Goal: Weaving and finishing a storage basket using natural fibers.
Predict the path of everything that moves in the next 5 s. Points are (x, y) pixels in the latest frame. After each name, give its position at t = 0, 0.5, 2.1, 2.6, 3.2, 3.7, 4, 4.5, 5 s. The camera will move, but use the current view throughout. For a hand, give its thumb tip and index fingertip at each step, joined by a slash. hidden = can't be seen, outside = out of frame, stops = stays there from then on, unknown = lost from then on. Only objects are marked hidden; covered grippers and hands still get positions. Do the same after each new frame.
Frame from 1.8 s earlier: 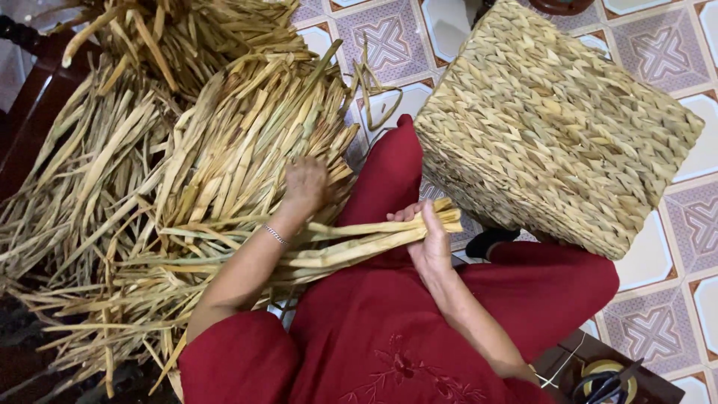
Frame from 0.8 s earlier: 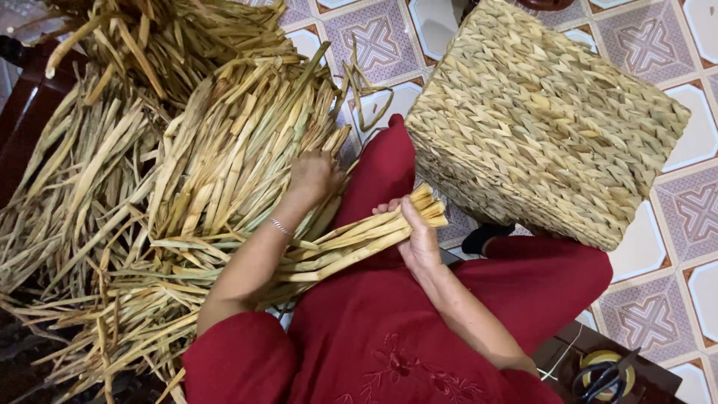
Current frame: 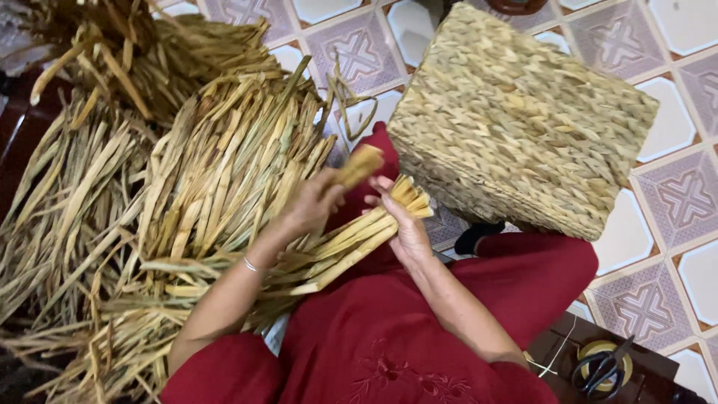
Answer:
bunch of yellow dried stalks: (337, 249) (397, 215) hidden (601, 174) (504, 134) (547, 141) (543, 127) (506, 130) (514, 132)
left hand: (339, 187)/(345, 181) (376, 188)/(372, 169) (318, 155)/(319, 152) (506, 209)/(523, 189) (408, 79)/(398, 81) (484, 141)/(530, 81) (453, 76)/(467, 69) (415, 116)/(434, 79) (444, 156)/(484, 84)
right hand: (386, 197)/(380, 180) (483, 156)/(471, 161) unknown

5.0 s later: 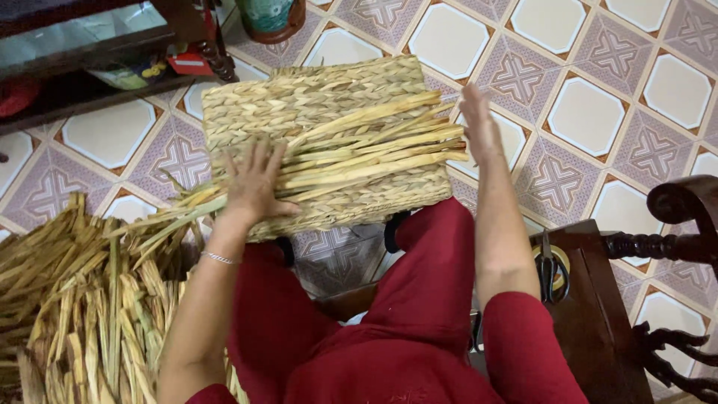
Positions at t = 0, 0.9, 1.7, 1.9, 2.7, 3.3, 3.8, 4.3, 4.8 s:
bunch of yellow dried stalks: (337, 155) (297, 172) stops
bunch of greenish dried stalks: hidden hidden hidden (184, 383) (214, 356) (378, 269) (324, 320) (270, 330) (287, 279)
left hand: (297, 216)/(278, 139) (232, 237)/(205, 213) (169, 324)/(160, 327) (194, 332)/(197, 330) (234, 328)/(235, 305) (186, 300)/(170, 305) (169, 276)/(167, 277) (204, 302)/(185, 298) (188, 287)/(187, 284)
right hand: (490, 91)/(472, 84) (528, 116)/(514, 110) (327, 236)/(320, 237) (276, 294)/(264, 284) (229, 285)/(222, 298) (397, 128)/(406, 158) (256, 258)/(258, 267) (215, 288)/(213, 283) (295, 197)/(293, 214)

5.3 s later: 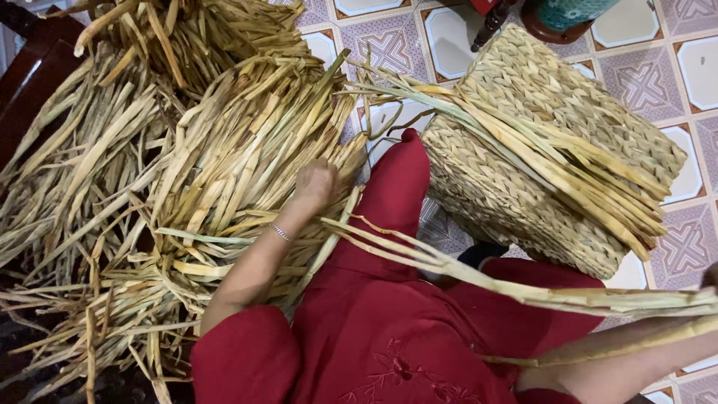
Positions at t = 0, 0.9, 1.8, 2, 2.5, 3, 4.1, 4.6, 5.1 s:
bunch of greenish dried stalks: (439, 225) (426, 230) (508, 264) (503, 263) (480, 260) (458, 250) (611, 191) (663, 116) (605, 154)
left hand: (338, 177)/(329, 175) (415, 175)/(421, 177) (317, 108)/(316, 105) (304, 84)/(296, 86) (273, 135)/(262, 131) (310, 124)/(309, 114) (567, 254)/(595, 219) (530, 119)/(529, 110) (527, 102)/(548, 89)

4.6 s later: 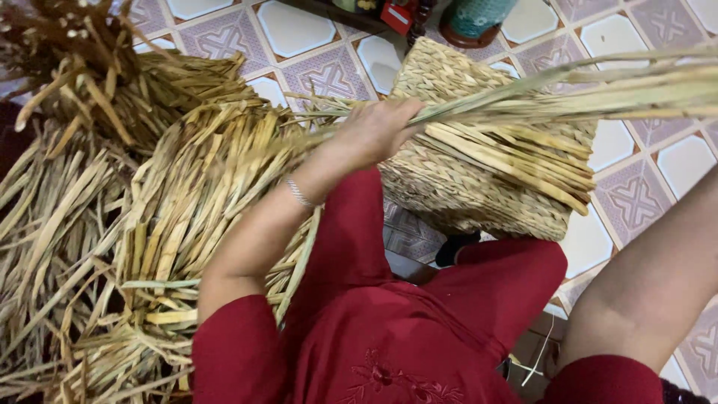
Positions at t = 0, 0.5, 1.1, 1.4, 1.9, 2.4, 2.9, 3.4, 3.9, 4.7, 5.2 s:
bunch of greenish dried stalks: (527, 103) (519, 135) (516, 136) (510, 123) (490, 126) (488, 121) (495, 125) (460, 140) stops
small bunch of dried stalks: hidden hidden hidden hidden hidden hidden hidden hidden (228, 228) (301, 265) (401, 200)
left hand: (423, 130)/(422, 121) (424, 113)/(436, 98) (408, 88)/(424, 79) (395, 74)/(404, 66) (370, 89)/(375, 85) (384, 119)/(404, 69) (433, 153)/(465, 98) (278, 193)/(253, 174) (248, 199)/(248, 191) (333, 247)/(344, 246) (85, 339)/(79, 332)

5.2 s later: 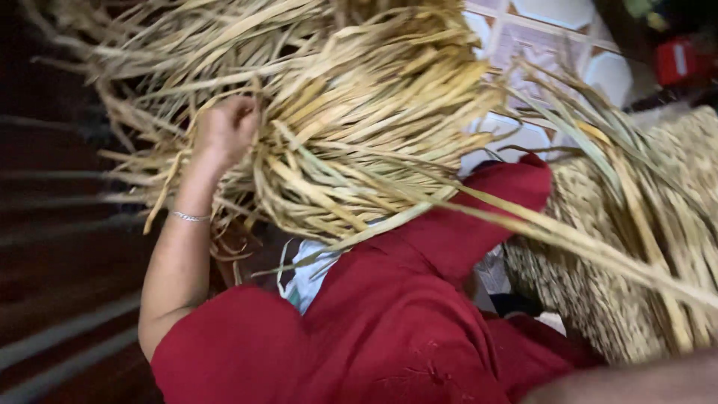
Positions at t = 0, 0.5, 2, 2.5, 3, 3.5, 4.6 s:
small bunch of dried stalks: (572, 238) hidden (423, 229) (425, 235) (444, 214) (435, 215) (429, 205)
large tied bundle of stalks: (337, 129) (310, 153) (275, 137) (307, 72) (358, 76) (349, 103) (296, 166)
left hand: (263, 122)/(260, 112) (288, 182)/(264, 174) (152, 151)/(164, 135) (321, 93)/(325, 51) (339, 199)/(342, 188) (322, 161)/(325, 138) (182, 211)/(202, 209)

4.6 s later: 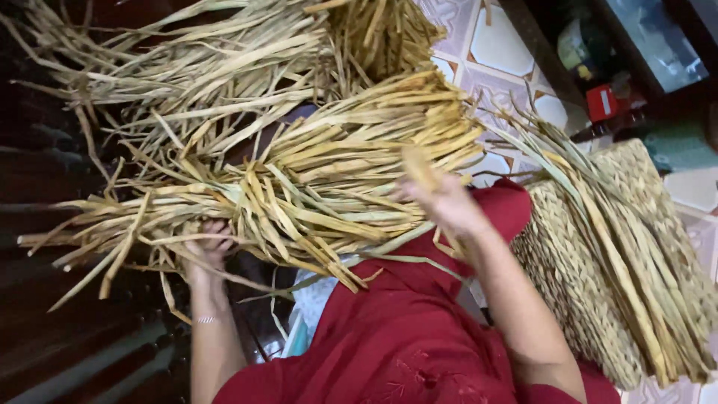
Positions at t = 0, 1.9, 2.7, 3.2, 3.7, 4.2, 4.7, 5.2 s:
small bunch of dried stalks: (443, 224) outside (571, 350) (544, 287) (537, 285) (605, 346) (535, 292) (537, 280)
large tied bundle of stalks: (303, 185) (441, 166) stops
left hand: (181, 227)/(201, 225) (407, 195)/(406, 191) (446, 206)/(441, 198) (566, 241)/(561, 247) (581, 241)/(582, 224) (436, 157)/(434, 134) (496, 171)/(490, 165) (561, 262)/(561, 258)
right hand: (407, 190)/(403, 183) outside (615, 307)/(603, 304) (564, 253)/(566, 253) (569, 260)/(569, 243) outside (590, 259)/(574, 248) (599, 259)/(590, 247)

